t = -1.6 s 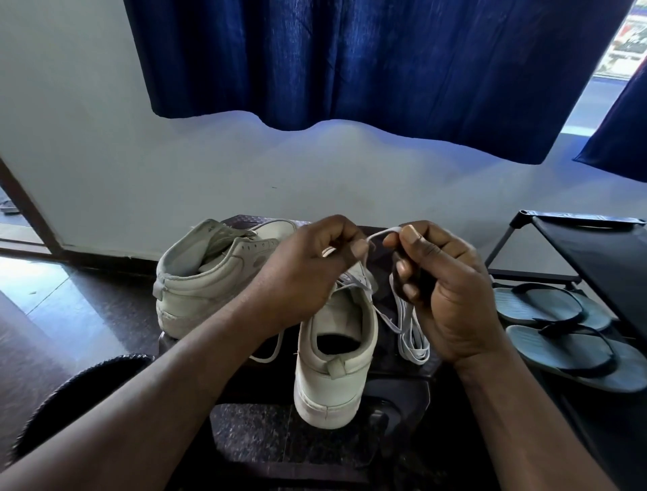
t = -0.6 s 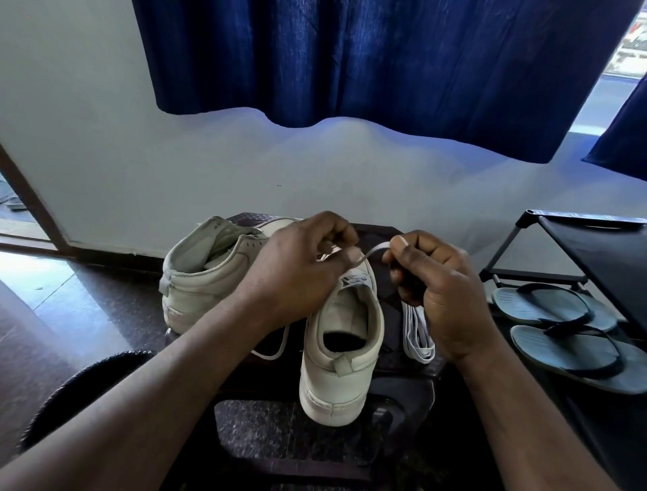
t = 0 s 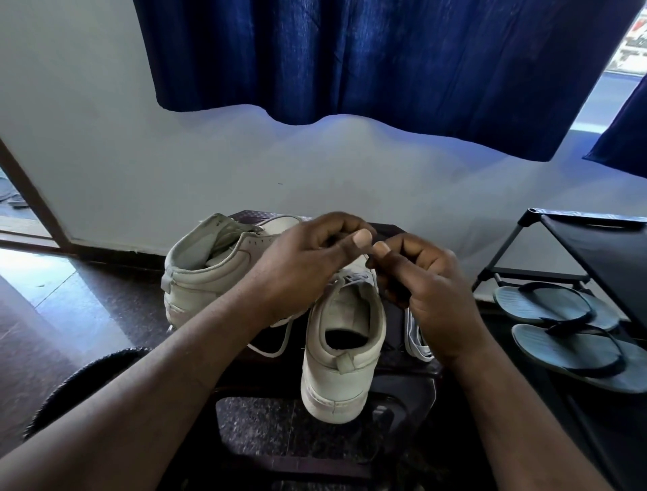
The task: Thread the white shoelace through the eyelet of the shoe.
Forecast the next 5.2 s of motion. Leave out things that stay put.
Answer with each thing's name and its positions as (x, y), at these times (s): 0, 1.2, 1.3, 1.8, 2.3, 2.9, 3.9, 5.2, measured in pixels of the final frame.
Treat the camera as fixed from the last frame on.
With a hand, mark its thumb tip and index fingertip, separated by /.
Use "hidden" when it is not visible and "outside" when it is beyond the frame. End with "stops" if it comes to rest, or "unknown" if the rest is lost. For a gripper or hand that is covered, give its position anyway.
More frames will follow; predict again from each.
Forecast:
white shoelace: (368, 258) (366, 285) (366, 285) (370, 283) (374, 277) (391, 275) (391, 284) (348, 281)
left hand: (372, 234)/(372, 243) (355, 268)/(353, 275) (357, 269)/(354, 276) (362, 271)/(359, 281) (359, 270)/(355, 282) (364, 275)/(359, 288) (357, 275)/(350, 290) (351, 249)/(334, 274)
right hand: (378, 246)/(374, 268) (392, 291)/(376, 292) (393, 293)/(378, 293) (390, 294)/(375, 296) (376, 284)/(368, 286) (411, 267)/(418, 264) (403, 282)/(407, 290) (391, 291)/(393, 297)

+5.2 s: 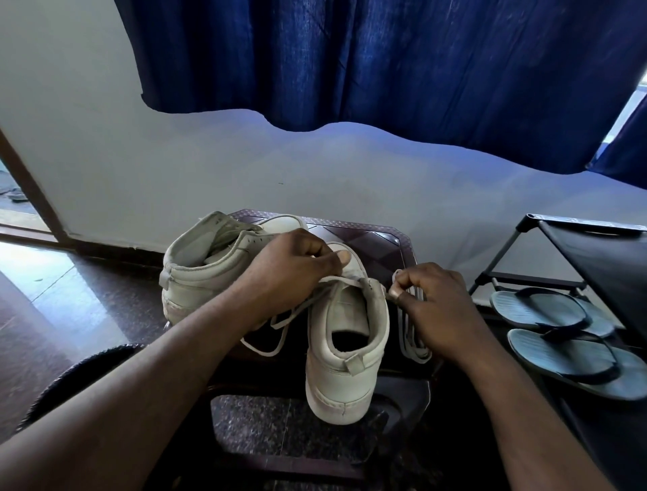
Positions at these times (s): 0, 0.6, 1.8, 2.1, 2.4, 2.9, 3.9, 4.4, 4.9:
white shoelace: (346, 281) (359, 281) (347, 281) (346, 281) (344, 281) (365, 283) (422, 233) (404, 241) (388, 243)
left hand: (349, 250)/(331, 274) (362, 261)/(325, 284) (328, 277)/(312, 295) (323, 279)/(312, 300) (333, 265)/(322, 289) (341, 273)/(336, 278) (375, 245)/(374, 259) (385, 235)/(376, 254) (367, 243)/(359, 254)
right hand: (388, 293)/(390, 299) (382, 295)/(393, 303) (377, 284)/(382, 302) (380, 283)/(386, 300) (376, 272)/(373, 299) (385, 275)/(386, 290) (478, 219)/(465, 236) (419, 235)/(413, 254) (408, 241)/(403, 262)

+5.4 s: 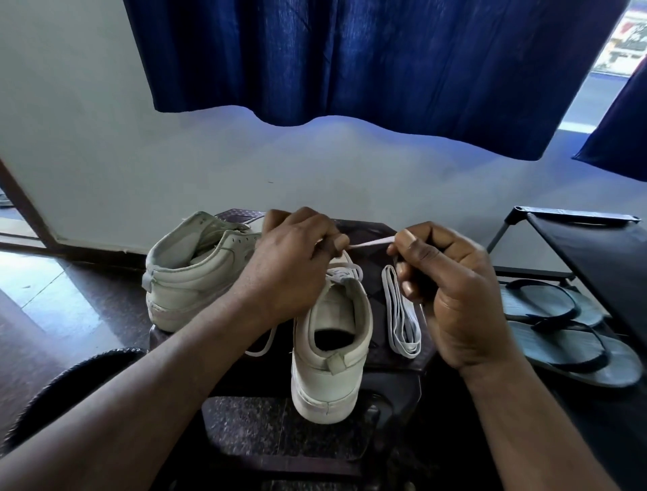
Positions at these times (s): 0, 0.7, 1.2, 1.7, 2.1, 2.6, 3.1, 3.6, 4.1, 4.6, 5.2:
white shoelace: (369, 244) (331, 278) (316, 278) (319, 282) (322, 277) (338, 271) (349, 267) (367, 259) (362, 262) (358, 263) (354, 275)
left hand: (341, 235)/(341, 252) (331, 287)/(309, 289) (309, 285)/(300, 292) (313, 282)/(304, 293) (309, 285)/(307, 296) (276, 295)/(285, 299) (293, 296)/(284, 308) (319, 274)/(308, 294) (318, 283)/(310, 293) (304, 281)/(298, 290) (317, 283)/(311, 290)
right hand: (401, 238)/(392, 254) (337, 263)/(342, 259) (320, 285)/(328, 288) (326, 290)/(331, 286) (316, 285)/(326, 283) (360, 256)/(352, 258) (372, 236)/(364, 237) (416, 223)/(405, 240) (404, 231)/(391, 237) (397, 239)/(385, 242) (383, 244)/(374, 250)

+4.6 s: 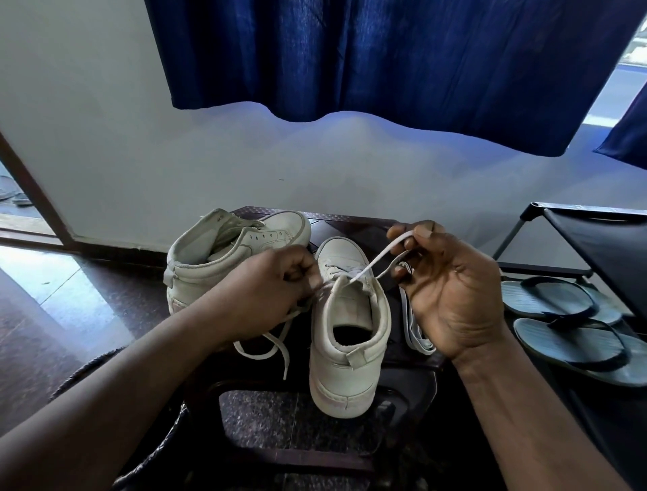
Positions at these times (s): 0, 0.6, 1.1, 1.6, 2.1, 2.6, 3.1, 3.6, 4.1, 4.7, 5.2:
white shoelace: (376, 259) (372, 271) (363, 268) (353, 273) (336, 280) (319, 300) (329, 287) (330, 239) (389, 241) (380, 263) (386, 236)
left hand: (321, 277)/(316, 286) (335, 279)/(329, 287) (322, 276)/(315, 279) (303, 294)/(301, 302) (318, 298)/(298, 313) (316, 299)/(305, 308) (321, 274)/(314, 287) (324, 204)/(320, 199) (352, 257)/(355, 255) (367, 251)/(363, 251) (339, 241)/(340, 240)
right hand: (416, 236)/(406, 239) (402, 241)/(393, 246) (388, 249)/(367, 253) (364, 250)/(355, 266) (355, 258)/(350, 273) (358, 280)/(352, 277) (368, 280)/(361, 277) (352, 257)/(345, 251) (429, 224)/(438, 228) (439, 222)/(453, 212) (437, 220)/(436, 231)

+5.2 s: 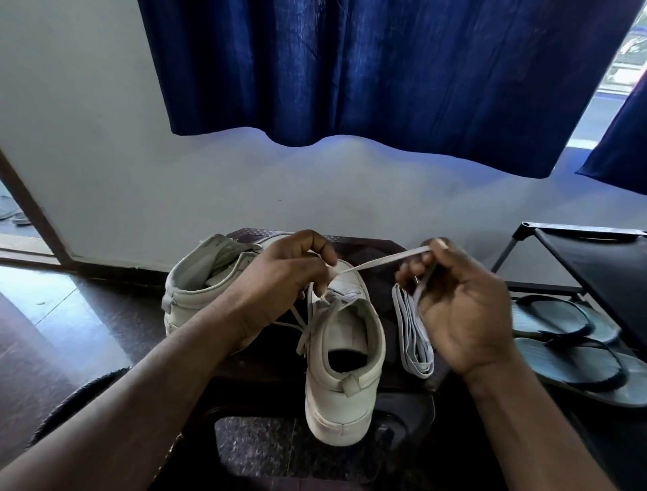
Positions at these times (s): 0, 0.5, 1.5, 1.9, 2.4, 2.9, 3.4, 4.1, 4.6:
white shoelace: (379, 261) (383, 243) (371, 284) (369, 284) (380, 264) (380, 263) (372, 272) (367, 270) (365, 299)
left hand: (334, 267)/(335, 266) (333, 243)/(332, 260) (356, 270)/(355, 255) (359, 282)/(353, 258) (375, 265)/(379, 263) (366, 260)/(367, 259) (374, 274)/(366, 274) (359, 270)/(357, 275) (364, 296)/(357, 306)
right hand: (428, 245)/(427, 256) (441, 244)/(435, 255) (439, 271)/(421, 262) (378, 270)/(374, 300) (389, 255)/(386, 283) (392, 253)/(389, 280) (379, 262)/(376, 290) (361, 279)/(368, 292) (384, 308)/(375, 311)

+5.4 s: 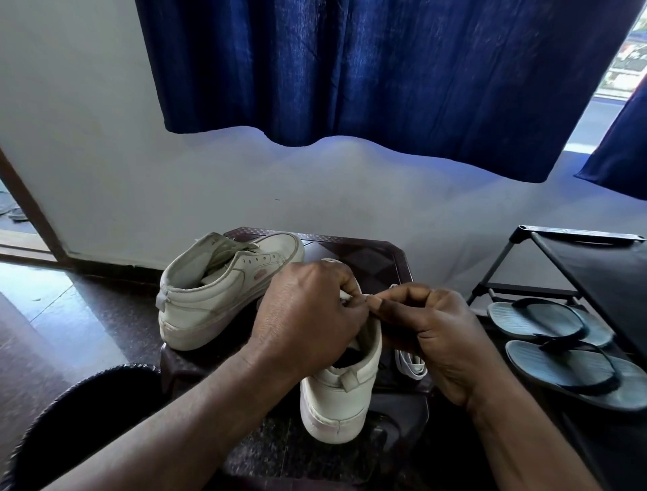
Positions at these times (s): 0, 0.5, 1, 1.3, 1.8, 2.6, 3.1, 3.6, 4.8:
white sneaker with lace: (342, 361) (340, 360) (339, 361) (340, 361) (340, 361) (340, 361) (339, 360) (340, 360) (342, 347)
white shoelace: (354, 298) (380, 295) (360, 293) (398, 295) (399, 290) (362, 296) (381, 316) (347, 299) (342, 293)
left hand: (371, 292)/(358, 301) (359, 293)/(347, 309) (357, 291)/(349, 307) (360, 290)/(352, 306) (354, 288)/(346, 305) (356, 289)/(347, 305) (351, 286)/(346, 304) (343, 291)/(322, 313) (309, 303)/(323, 277)
right hand: (373, 303)/(370, 308) (400, 286)/(395, 293) (369, 293)/(364, 295) (430, 280)/(436, 292) (433, 269)/(429, 287) (371, 292)/(371, 305) (417, 283)/(424, 289) (373, 293)/(372, 308) (370, 311)/(363, 288)

